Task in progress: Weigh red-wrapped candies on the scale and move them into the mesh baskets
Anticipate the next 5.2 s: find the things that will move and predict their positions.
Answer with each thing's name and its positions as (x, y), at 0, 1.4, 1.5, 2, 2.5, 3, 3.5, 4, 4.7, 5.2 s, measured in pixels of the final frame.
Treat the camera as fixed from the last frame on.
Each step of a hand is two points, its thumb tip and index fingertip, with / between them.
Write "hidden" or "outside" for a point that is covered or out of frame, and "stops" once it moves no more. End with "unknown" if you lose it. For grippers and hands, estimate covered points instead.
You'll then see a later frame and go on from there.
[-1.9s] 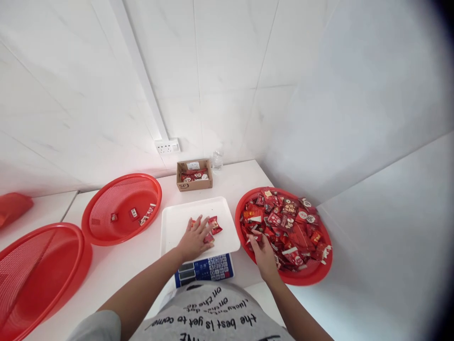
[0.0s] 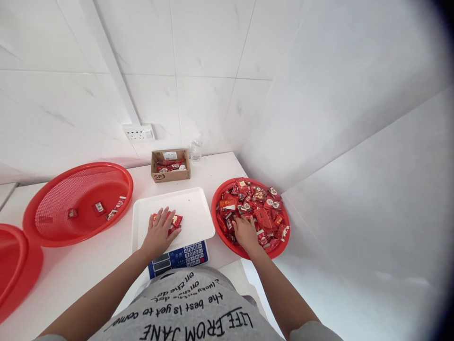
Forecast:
small orange-red candy: (153, 218) (153, 218) (153, 218) (153, 218) (153, 218) (153, 218) (153, 218) (153, 218) (153, 218) (163, 211)
dark red candy with white logo: hidden hidden hidden hidden hidden hidden hidden (236, 228) (185, 230) (187, 230)
left hand: (179, 229)/(175, 212) (170, 243)/(169, 225) (170, 242)/(169, 225) (170, 241)/(169, 225) (170, 241)/(170, 225) (171, 240)/(170, 225) (171, 244)/(173, 232) (157, 237)/(164, 227) (167, 240)/(163, 224) (191, 229)/(180, 210)
right hand: (235, 221)/(233, 221) (228, 229)/(222, 218) (230, 226)/(224, 216) (245, 210)/(243, 205) (249, 219)/(246, 208) (252, 214)/(251, 206) (236, 236)/(233, 230) (233, 228)/(232, 224) (199, 229)/(198, 218) (215, 227)/(215, 217)

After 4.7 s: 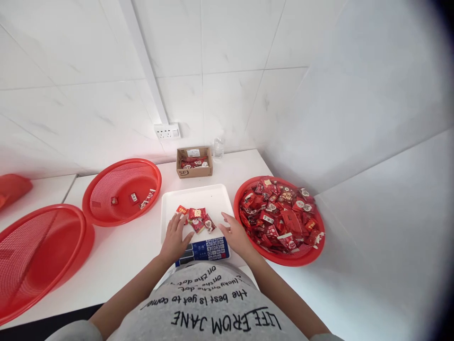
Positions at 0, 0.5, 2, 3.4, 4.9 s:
red mesh basket: (122, 191) (122, 191) hidden outside outside
red candy with gold label: (197, 214) (204, 212) (198, 211) (198, 211) (145, 187)
small orange-red candy: (182, 210) (188, 203) (192, 199) stops
dark red candy with white logo: (209, 224) (210, 223) (195, 225) stops
left hand: (192, 231)/(188, 216) (214, 223)/(204, 204) unknown
right hand: (222, 224)/(221, 213) (238, 223)/(238, 214) (239, 222)/(242, 216) stops

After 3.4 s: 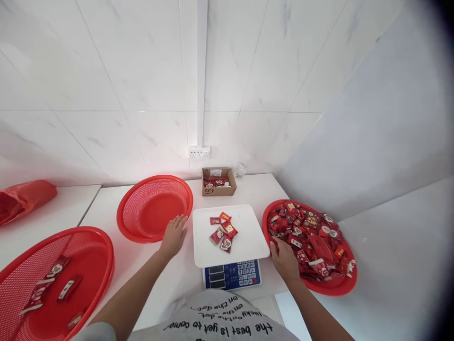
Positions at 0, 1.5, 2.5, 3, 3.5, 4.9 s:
red candy with gold label: (229, 229) (186, 202) hidden hidden hidden hidden
small orange-red candy: (225, 218) (225, 218) (220, 230) hidden hidden hidden
red and cream candy: (216, 236) (216, 236) (179, 231) (155, 228) (161, 224) (161, 224)
left hand: (187, 228)/(189, 218) (189, 210)/(192, 203) (222, 228)/(218, 230) (177, 226)/(176, 222) (196, 233)/(195, 226) (214, 227)/(210, 224)

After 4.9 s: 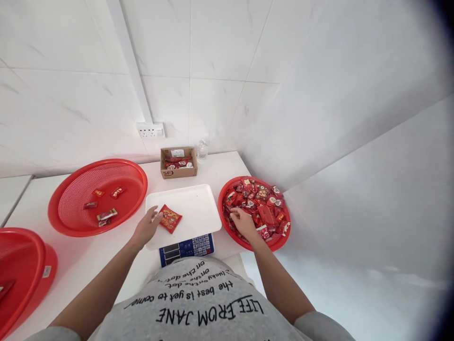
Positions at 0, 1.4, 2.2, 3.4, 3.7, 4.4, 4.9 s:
large red-orange candy packet: (170, 219) (170, 220) (168, 219) (169, 218) (166, 220) (160, 215) (172, 218)
dark red candy with grey picture: hidden hidden hidden (194, 212) (188, 200) stops
small orange-red candy: hidden hidden hidden (205, 215) (202, 212) (191, 203) (189, 208)
left hand: (163, 213)/(163, 210) (168, 216)/(170, 214) (173, 219)/(174, 218) (173, 229)/(174, 221) (175, 236)/(175, 221) (184, 224)/(185, 208) (178, 231)/(180, 214)
right hand: (228, 215)/(225, 212) (227, 218)/(227, 214) (232, 217)/(229, 215) (200, 219)/(199, 217) (195, 215)/(194, 209) (200, 215)/(195, 206) (192, 217)/(185, 208)

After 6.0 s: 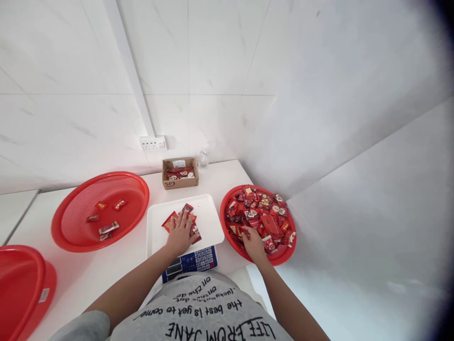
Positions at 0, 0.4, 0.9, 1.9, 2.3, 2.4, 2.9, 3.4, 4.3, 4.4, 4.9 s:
dark red candy with white logo: hidden hidden hidden hidden (251, 220) (253, 221) (229, 221) (217, 227) (195, 247) (205, 236) (201, 216)
left hand: (197, 233)/(192, 215) (194, 228)/(191, 213) (193, 229)/(194, 216) (189, 245)/(193, 231) (188, 245)/(192, 231) (188, 244)/(192, 230) (187, 247)/(189, 230) (186, 248)/(185, 229) (192, 245)/(190, 251) (188, 241)/(188, 243) (184, 243)/(184, 228)
right hand: (244, 233)/(240, 227) (245, 233)/(241, 226) (242, 230)/(240, 226) (247, 225)/(242, 219) (252, 220)/(249, 218) (254, 219)/(252, 217) (232, 220)/(230, 215) (220, 228)/(217, 222) (199, 244)/(197, 242) (203, 230)/(201, 229) (203, 224)/(198, 215)

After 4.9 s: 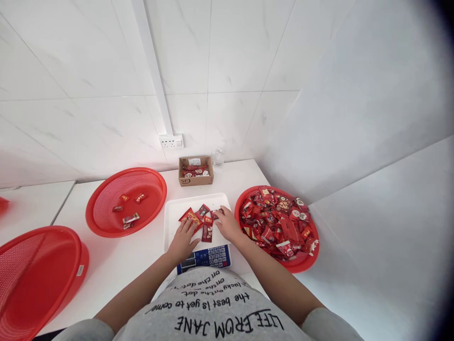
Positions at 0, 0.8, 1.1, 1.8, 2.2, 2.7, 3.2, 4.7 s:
left hand: (198, 239)/(198, 224) (197, 238)/(198, 224) (195, 238)/(198, 225) (192, 234)/(197, 223) (202, 243)/(208, 228) (202, 242)/(208, 228) (202, 242)/(208, 228) (206, 230)/(203, 212)
right hand: (217, 222)/(212, 212) (207, 231)/(203, 221) (207, 233)/(205, 217) (207, 226)/(207, 215) (213, 223)/(209, 218) (212, 222)/(209, 220) (215, 216)/(210, 216) (216, 225)/(210, 217)

